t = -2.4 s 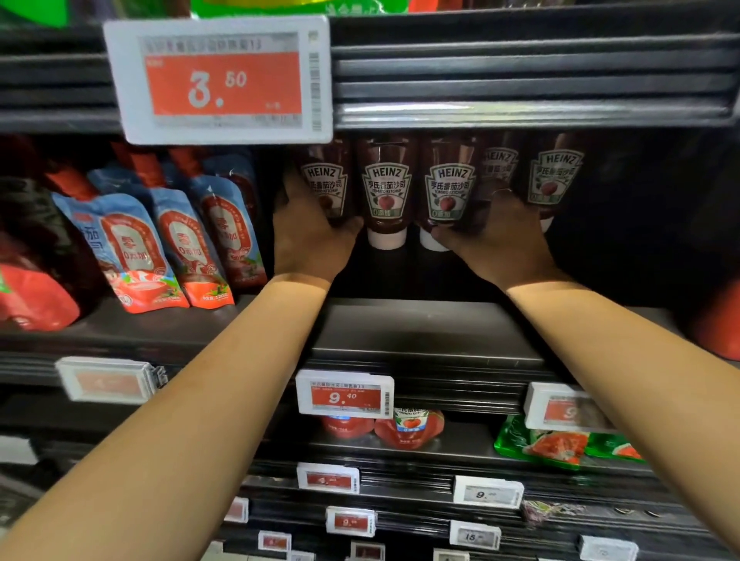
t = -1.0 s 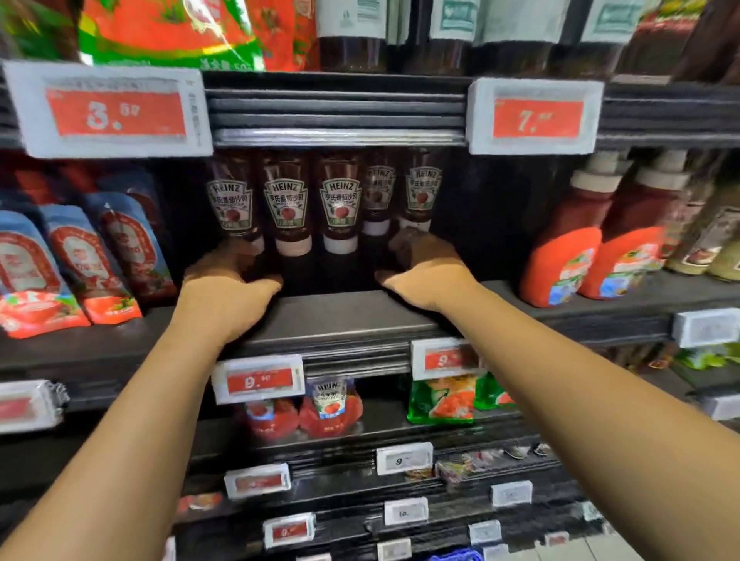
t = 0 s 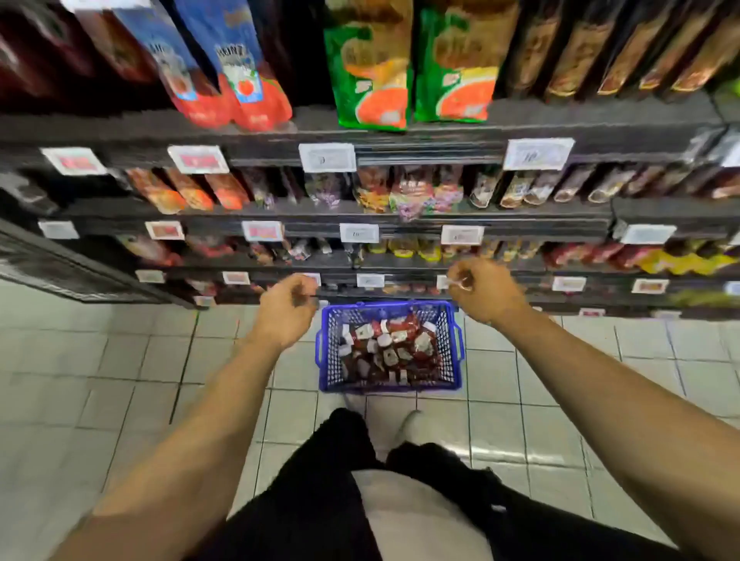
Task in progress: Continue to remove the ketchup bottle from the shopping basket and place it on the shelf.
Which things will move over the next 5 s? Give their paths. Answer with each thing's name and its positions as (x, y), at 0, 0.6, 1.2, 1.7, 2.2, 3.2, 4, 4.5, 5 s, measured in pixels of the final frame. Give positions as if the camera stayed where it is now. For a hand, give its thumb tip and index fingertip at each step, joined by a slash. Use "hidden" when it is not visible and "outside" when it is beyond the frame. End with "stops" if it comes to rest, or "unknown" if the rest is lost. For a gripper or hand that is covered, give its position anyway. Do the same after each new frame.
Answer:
Heinz ketchup bottle with white cap: (388, 352) (388, 352) (388, 348) (387, 345) (386, 331) outside outside outside outside
Heinz ketchup bottle with white cap: (423, 340) (423, 340) (420, 338) (421, 343) (412, 336) (376, 64) outside outside outside
left hand: (312, 302)/(316, 295) (354, 396)/(351, 385) unknown
right hand: (454, 291)/(452, 288) (426, 388)/(427, 387) (401, 349)/(424, 334) (408, 342)/(428, 337) (417, 330)/(400, 330) (339, 95)/(343, 52) outside outside outside

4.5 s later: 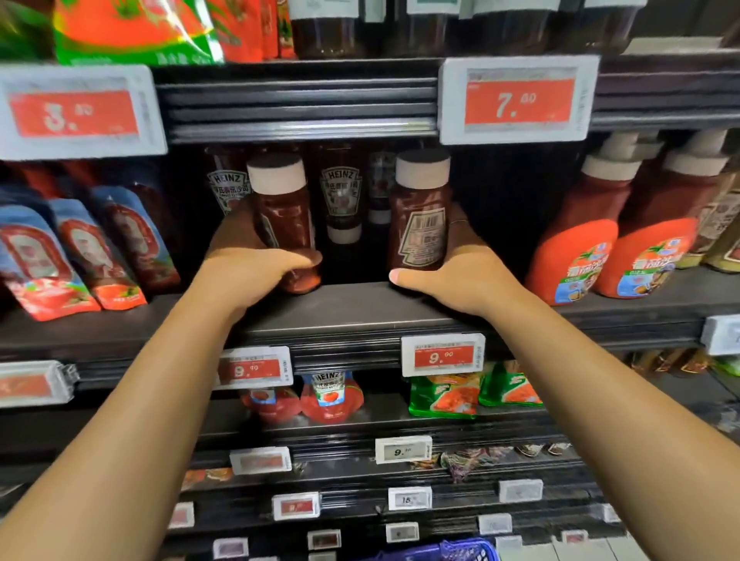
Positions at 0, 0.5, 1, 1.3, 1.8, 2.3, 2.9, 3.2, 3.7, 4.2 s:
Heinz ketchup bottle with white cap: (420, 220) (416, 216) (415, 223) (414, 220) (435, 212) (434, 201) (410, 203) (411, 201) (410, 194) (418, 196)
left hand: (326, 256)/(285, 205) (420, 263)/(382, 204) (452, 172)/(439, 140) (418, 156)/(411, 147) (402, 237)/(421, 173) (442, 222)/(409, 176) (418, 221)/(386, 207) (384, 223)/(380, 205) (435, 162)/(411, 127) (439, 160)/(417, 140)
right hand: (390, 275)/(432, 208) (391, 271)/(427, 209) (389, 282)/(423, 220) (404, 272)/(425, 214) (450, 194)/(442, 206) (426, 151)/(442, 140) (388, 165)/(396, 147) (388, 229)/(402, 189) (386, 217)/(409, 185) (394, 221)/(412, 187)

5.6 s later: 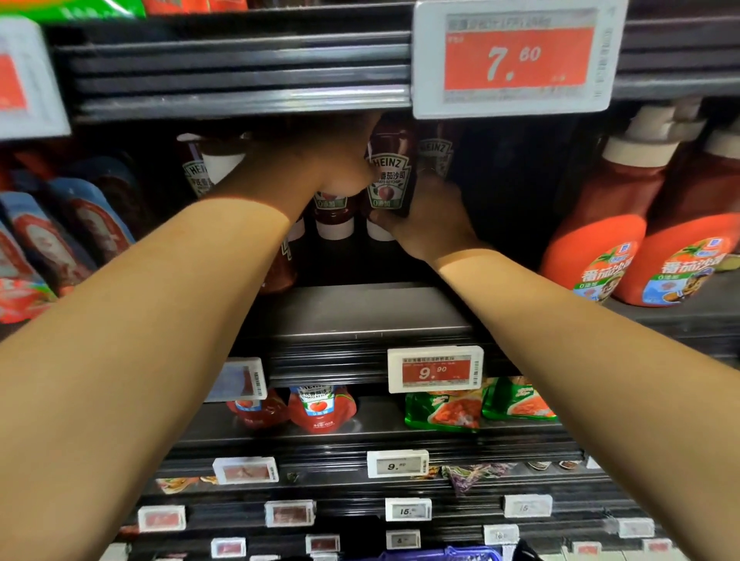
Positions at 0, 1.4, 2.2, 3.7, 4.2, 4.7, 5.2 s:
Heinz ketchup bottle with white cap: (235, 179) (240, 224) (411, 194) (446, 191) (446, 185) (443, 183) (441, 182)
Heinz ketchup bottle with white cap: (390, 179) (373, 190) stops
left hand: (383, 168)/(384, 106) (320, 213)/(313, 141) (398, 225)/(388, 165) (479, 146)/(466, 101) (435, 148)/(442, 128) (433, 168)/(441, 104) (351, 182)/(297, 101)
right hand: (372, 212)/(398, 176) (308, 281)/(330, 238) (442, 250)/(472, 173) (422, 201)/(469, 160) (435, 196)/(470, 164) (424, 207)/(469, 175) (423, 207)/(466, 176)

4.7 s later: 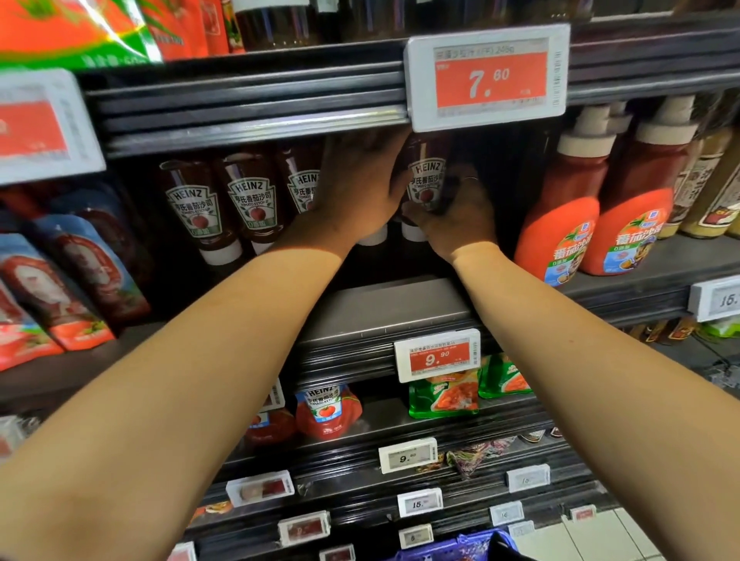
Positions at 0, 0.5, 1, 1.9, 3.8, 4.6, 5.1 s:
left hand: (411, 173)/(411, 116) (336, 192)/(278, 122) (283, 200)/(178, 147) (271, 206)/(165, 205) outside unknown
right hand: (404, 209)/(441, 177) (403, 210)/(438, 178) (404, 207)/(438, 176) (404, 211)/(444, 182) outside outside outside

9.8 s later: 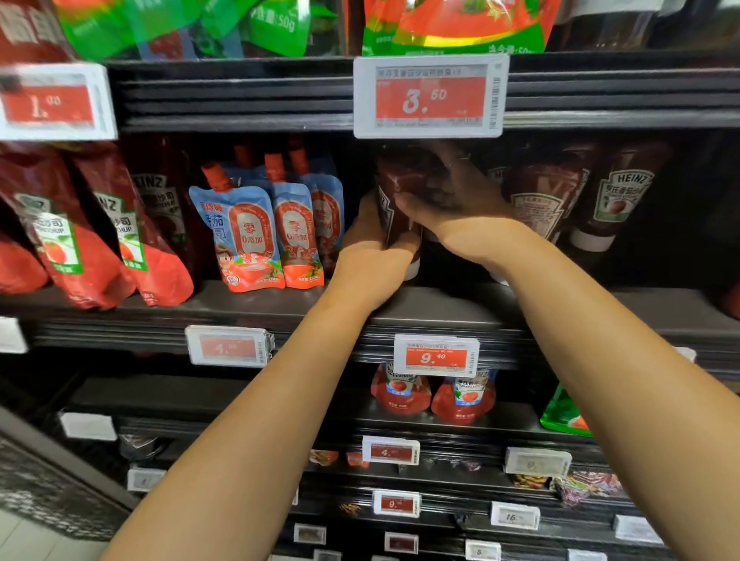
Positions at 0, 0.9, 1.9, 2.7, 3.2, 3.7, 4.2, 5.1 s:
Heinz ketchup bottle with white cap: (402, 208) (396, 197) (399, 200) (399, 200) (400, 193) (392, 202) stops
Heinz ketchup bottle with white cap: (535, 212) (535, 212) (547, 212) (527, 212) (515, 217) (499, 212) (467, 205) (461, 202)
left hand: (410, 230)/(387, 188) (403, 220)/(370, 193) (541, 229)/(502, 150) (542, 217)/(504, 146) (442, 201)/(425, 185) (419, 232)/(363, 192) (406, 232)/(370, 200) (407, 228)/(373, 201)
right hand: (396, 200)/(407, 143) (393, 204)/(413, 186) (538, 253)/(549, 234) (498, 264)/(519, 227) (461, 249)/(520, 206) (451, 254)/(506, 212) (433, 252)/(470, 227) (432, 244)/(470, 213)

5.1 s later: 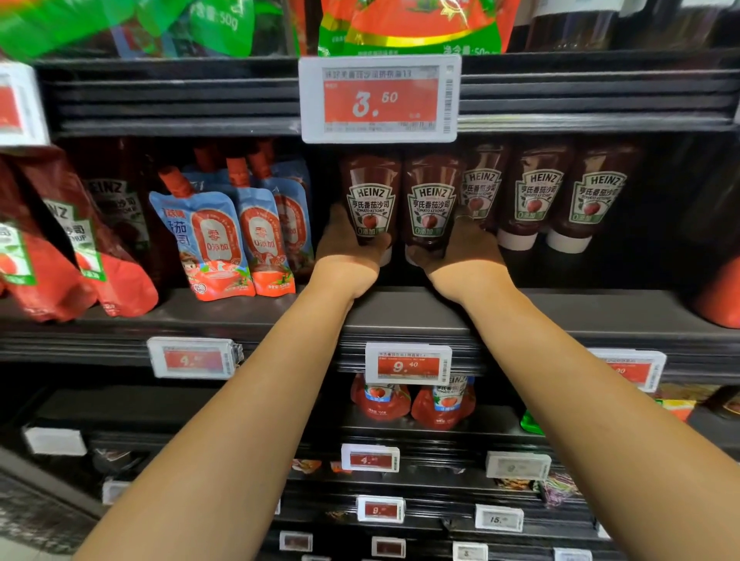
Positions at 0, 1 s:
Heinz ketchup bottle with white cap: (371, 207) (359, 219)
Heinz ketchup bottle with white cap: (430, 207) (420, 220)
left hand: (383, 232)/(348, 204) (358, 325)/(373, 314)
right hand: (408, 248)/(447, 215) (574, 379)/(585, 360)

